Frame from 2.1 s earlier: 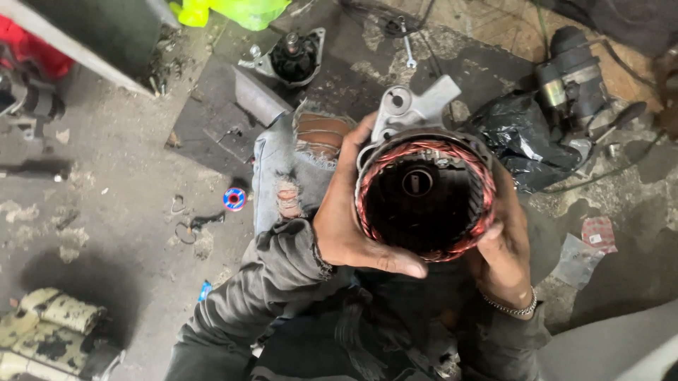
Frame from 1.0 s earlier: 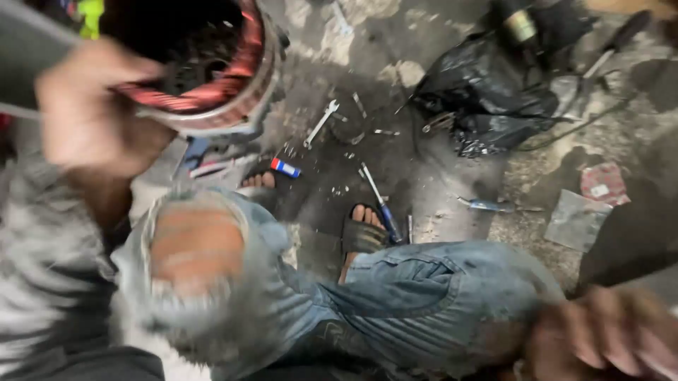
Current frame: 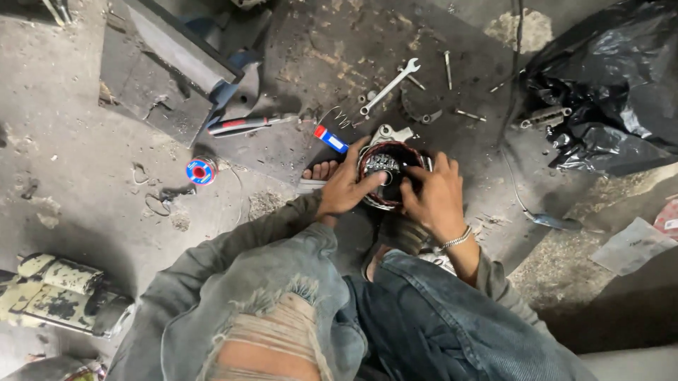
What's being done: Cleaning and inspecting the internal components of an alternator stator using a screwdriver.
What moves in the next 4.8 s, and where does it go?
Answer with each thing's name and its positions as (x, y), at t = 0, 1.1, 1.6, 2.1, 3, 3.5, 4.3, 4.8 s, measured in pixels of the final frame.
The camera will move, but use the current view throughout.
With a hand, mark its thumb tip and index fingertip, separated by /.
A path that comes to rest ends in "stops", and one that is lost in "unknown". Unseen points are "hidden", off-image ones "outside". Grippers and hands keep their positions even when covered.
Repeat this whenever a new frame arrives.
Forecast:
alternator housing with copper stator windings: (392, 175) (418, 191) (418, 188) (418, 189) (395, 190) (393, 181) (390, 189) (390, 180)
left hand: (385, 176)/(371, 136) (421, 235)/(416, 158) (423, 234)/(416, 158) (421, 234)/(416, 158) (398, 230)/(389, 154) (396, 221)/(375, 148) (387, 236)/(378, 153) (388, 216)/(381, 146)
right hand: (405, 185)/(406, 176) (412, 184)/(414, 183) (412, 180)/(409, 180) (409, 180)/(409, 179) (417, 181)/(422, 169) (415, 172)/(423, 150) (409, 188)/(415, 162) (403, 168)/(406, 150)

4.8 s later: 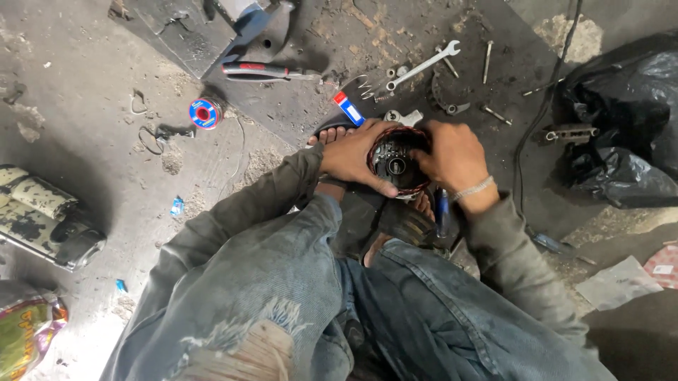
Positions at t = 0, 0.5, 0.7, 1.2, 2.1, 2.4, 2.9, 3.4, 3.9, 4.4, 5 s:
alternator housing with copper stator windings: (402, 162) (399, 159) (398, 160) (399, 161) (405, 153) (413, 156) (421, 154) stops
blue-handled screwdriver: (442, 204) (442, 204) (442, 204) (442, 204) (458, 196) (499, 203) (446, 169) (444, 168) (439, 172) stops
left hand: (395, 196)/(400, 124) (399, 190)/(397, 122) (398, 193)/(397, 124) (396, 197)/(396, 127) (403, 190)/(409, 113) (410, 191)/(418, 118) (419, 195)/(423, 120) stops
right hand: (417, 153)/(424, 135) (411, 133)/(406, 121) (410, 133)/(405, 123) (407, 142)/(405, 125) (457, 220)/(469, 216) (520, 225)/(528, 212) (456, 194)/(472, 190) (452, 194)/(468, 187) (437, 198)/(461, 199) (441, 198)/(458, 194) (443, 196)/(457, 198)

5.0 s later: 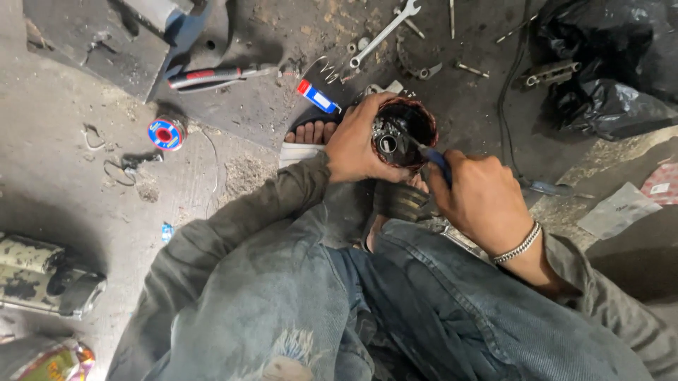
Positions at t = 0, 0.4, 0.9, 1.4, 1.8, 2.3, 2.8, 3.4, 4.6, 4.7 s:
blue-handled screwdriver: (428, 152) (436, 153) (434, 148) (433, 147) (433, 147) (446, 153) (442, 157) (451, 156) stops
left hand: (412, 174)/(398, 90) (403, 171)/(390, 94) (405, 174)/(396, 96) (405, 177)/(396, 99) (405, 178)/(399, 100) (401, 183)/(401, 103) stops
right hand: (433, 173)/(448, 170) (447, 169)/(467, 178) (443, 164)/(463, 175) (438, 167)/(458, 174) (441, 165)/(459, 176) (454, 170)/(469, 179) (451, 171)/(467, 182) (453, 166)/(455, 170) (457, 161)/(463, 175) (457, 161)/(460, 172)

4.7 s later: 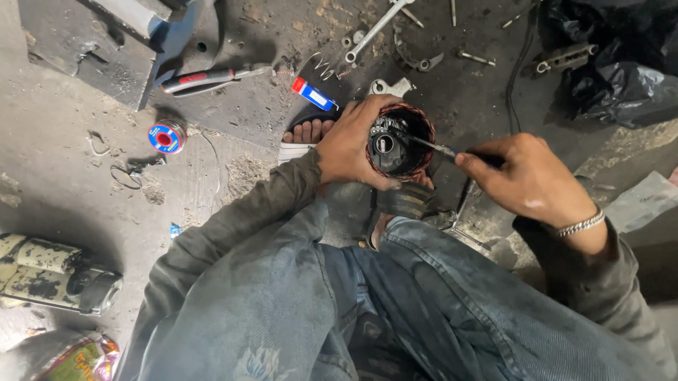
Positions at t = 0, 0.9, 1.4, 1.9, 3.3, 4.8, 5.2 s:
alternator housing with copper stator windings: (400, 142) (402, 140) (409, 133) stops
left hand: (400, 185)/(401, 101) (402, 185)/(403, 101) (413, 179)/(405, 95) (414, 177)/(406, 97) (413, 171)/(398, 88) stops
right hand: (457, 158)/(462, 169) (454, 167)/(460, 185) (462, 172)/(480, 187) (458, 170)/(478, 186) (444, 165)/(469, 176) (442, 165)/(466, 180) (440, 164)/(464, 180)

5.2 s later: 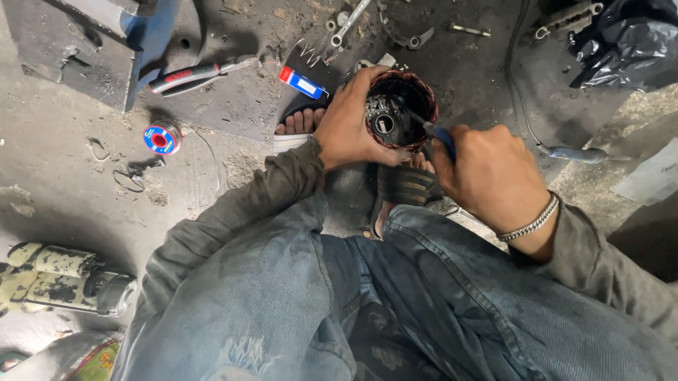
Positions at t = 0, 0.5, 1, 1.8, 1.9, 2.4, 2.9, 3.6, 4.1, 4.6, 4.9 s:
alternator housing with copper stator windings: (400, 110) (384, 109) (386, 111) (383, 112) (385, 112) (382, 111) (383, 116) (383, 116) (385, 121) (385, 123) (390, 126)
blue-handled screwdriver: (433, 130) (421, 133) (406, 131) (401, 134) (401, 133) (400, 134) (398, 134) (410, 128) (415, 126) (421, 128) (415, 131)
left hand: (408, 156)/(388, 71) (392, 151)/(375, 70) (393, 156)/(376, 73) (389, 158)/(374, 74) (389, 158)/(374, 74) (390, 158)/(372, 72) (386, 159)/(374, 77) (389, 164)/(376, 78) (389, 169)/(379, 82) (388, 170)/(381, 84) (389, 175)/(388, 87)
right hand: (434, 144)/(461, 159) (428, 153)/(454, 157) (415, 150)/(440, 151) (402, 152)/(434, 151) (402, 152)/(433, 150) (401, 154)/(434, 152) (405, 150)/(428, 146) (421, 140)/(438, 149) (426, 141)/(432, 141) (434, 141)/(439, 129) (424, 145)/(432, 142)

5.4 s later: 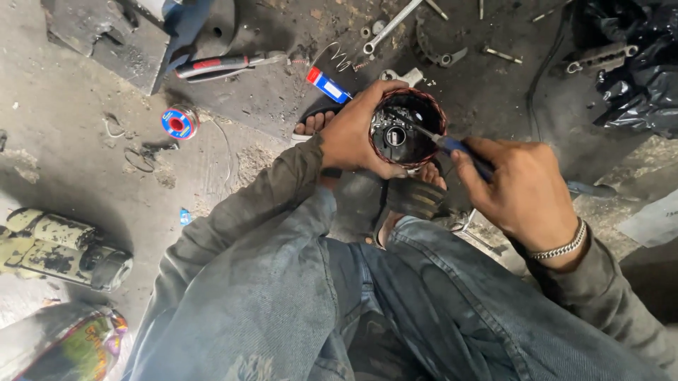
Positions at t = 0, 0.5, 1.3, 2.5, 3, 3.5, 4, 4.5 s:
left hand: (406, 171)/(407, 88) (405, 176)/(408, 89) (405, 174)/(406, 90) (404, 178)/(409, 92) (404, 182)/(409, 95) (401, 180)/(404, 95) (399, 182)/(406, 96) (400, 188)/(411, 100)
right hand: (456, 155)/(465, 152) (453, 150)/(459, 142) (442, 152)/(456, 171) (454, 158)/(457, 151) (448, 161)/(461, 165) (436, 148)/(456, 165) (451, 154)/(461, 160) (455, 160)/(459, 158)

